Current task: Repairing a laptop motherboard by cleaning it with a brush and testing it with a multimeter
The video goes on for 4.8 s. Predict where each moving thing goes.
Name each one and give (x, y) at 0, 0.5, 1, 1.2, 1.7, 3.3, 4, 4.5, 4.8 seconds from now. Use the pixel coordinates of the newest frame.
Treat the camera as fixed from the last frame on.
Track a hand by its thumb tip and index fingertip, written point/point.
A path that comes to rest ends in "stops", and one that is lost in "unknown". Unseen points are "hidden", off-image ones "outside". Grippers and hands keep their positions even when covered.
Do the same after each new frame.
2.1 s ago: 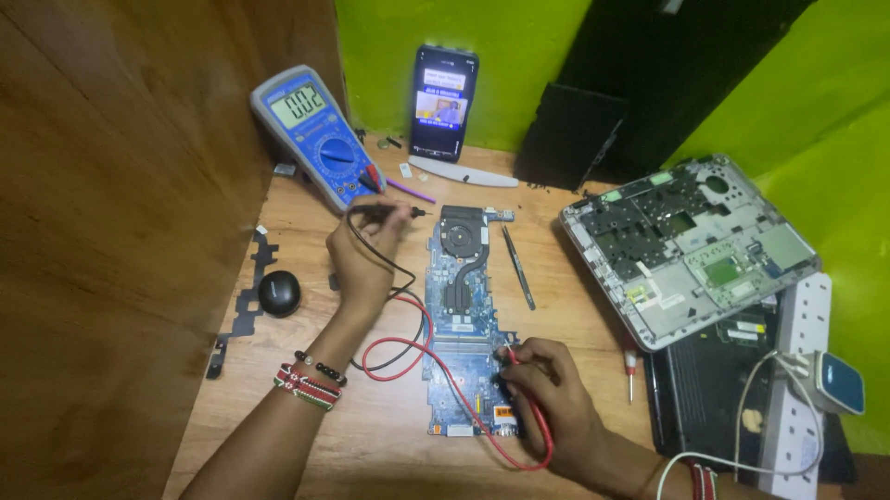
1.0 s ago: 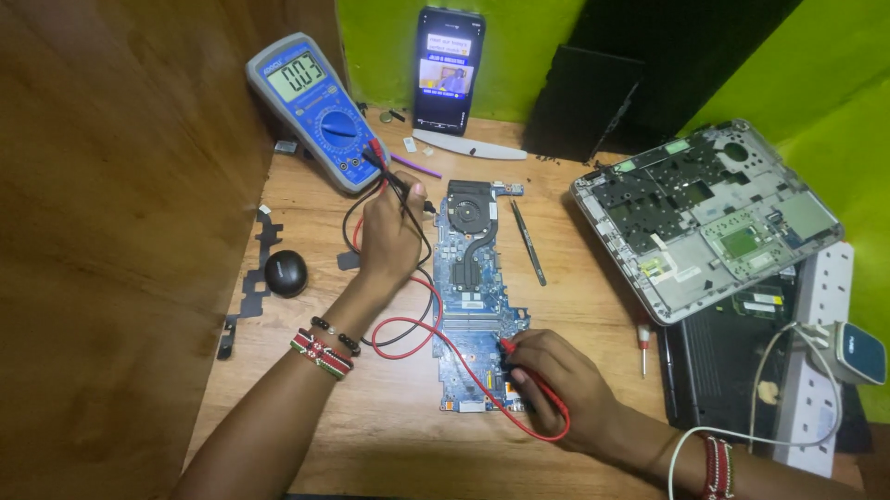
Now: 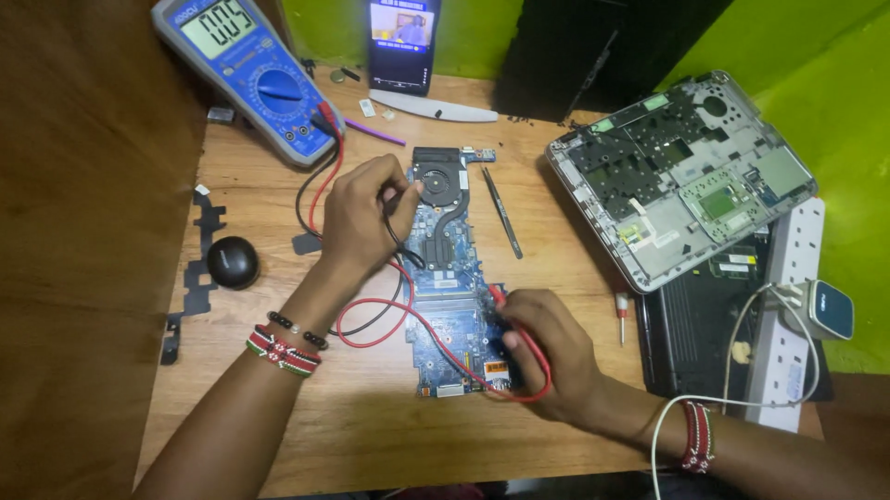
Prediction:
red multimeter probe: (512, 318) (507, 292) (504, 292) (497, 290) (496, 290) (478, 289) stops
left hand: (414, 184)/(397, 201) (416, 181)/(394, 199) (417, 196)/(408, 183) (414, 196)/(401, 191) (415, 200)/(398, 191) (418, 197)/(400, 192) (406, 203)/(390, 195) stops
right hand: (513, 335)/(500, 311) (520, 310)/(498, 291) (517, 314)/(493, 294) (513, 315)/(493, 295) (511, 318)/(491, 295) (502, 297)/(473, 260) unknown

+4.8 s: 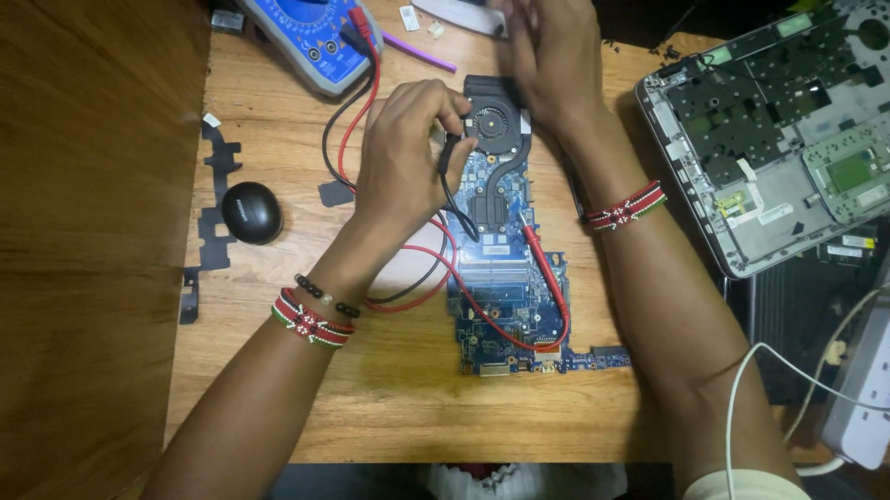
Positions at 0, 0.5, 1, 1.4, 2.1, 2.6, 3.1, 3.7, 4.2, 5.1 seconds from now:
right hand: (514, 1)/(512, 8) (494, 12)/(494, 2) (481, 18)/outside (477, 24)/(455, 2) (475, 28)/(458, 11) (480, 30)/(472, 26) (476, 30)/(466, 14) (469, 39)/outside (466, 34)/outside (476, 26)/(470, 6)

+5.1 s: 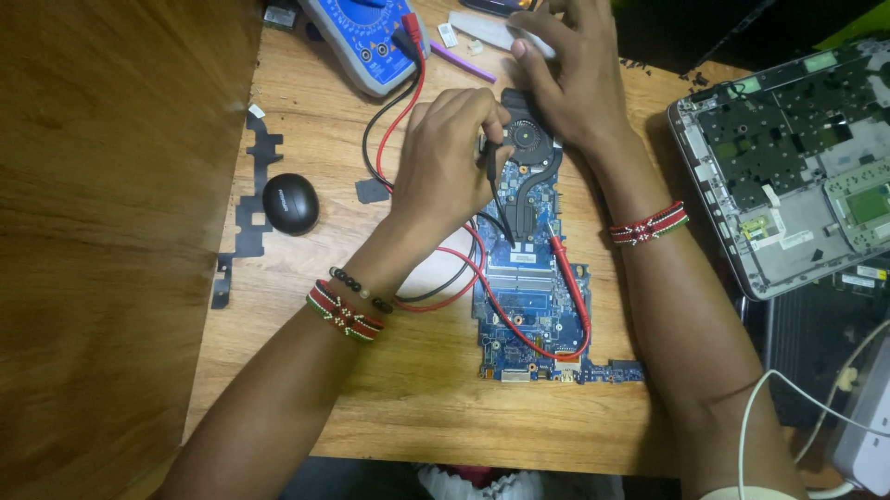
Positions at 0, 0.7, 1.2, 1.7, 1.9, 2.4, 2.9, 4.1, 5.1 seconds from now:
right hand: (520, 40)/(513, 21) (533, 21)/(545, 2) (513, 33)/(526, 1) outside outside/(616, 12) (529, 38)/(537, 41) (526, 46)/(539, 51) (558, 20)/(565, 38) (560, 27)/(557, 31)

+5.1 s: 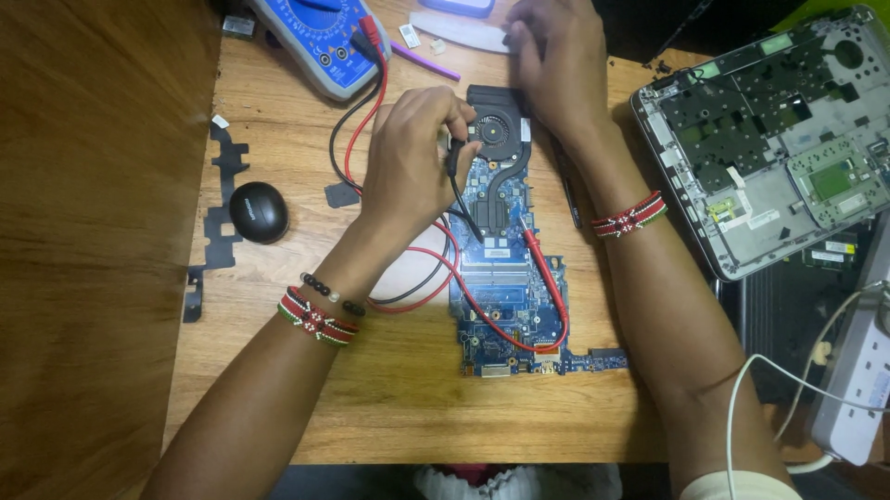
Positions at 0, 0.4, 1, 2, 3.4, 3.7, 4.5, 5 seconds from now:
right hand: (519, 23)/(517, 27) (537, 14)/(527, 10) (560, 23)/(551, 24) (574, 77)/(553, 72) (585, 51)/(577, 62) outside outside (556, 153)/(543, 138)

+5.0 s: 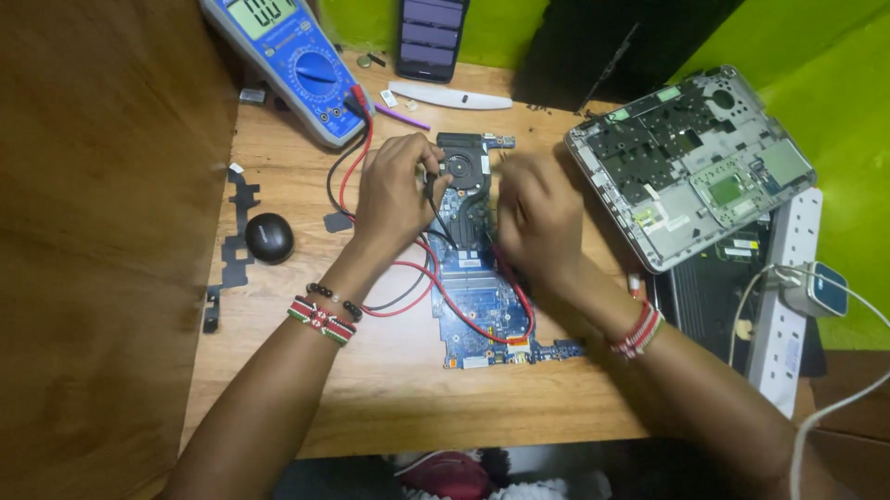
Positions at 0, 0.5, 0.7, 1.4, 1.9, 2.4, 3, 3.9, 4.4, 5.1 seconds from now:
red multimeter probe: (510, 275) (510, 275) (510, 275) (540, 280) (553, 335) (559, 316) (561, 331) (568, 286) stops
right hand: (502, 183)/(490, 171) (542, 302)/(528, 261) (537, 313)/(516, 280) (532, 323)/(536, 306) (553, 346)/(552, 354) (552, 331)/(539, 321) (547, 327)/(539, 321) (538, 284)/(546, 278) (546, 279)/(553, 279) (549, 278)/(557, 278)

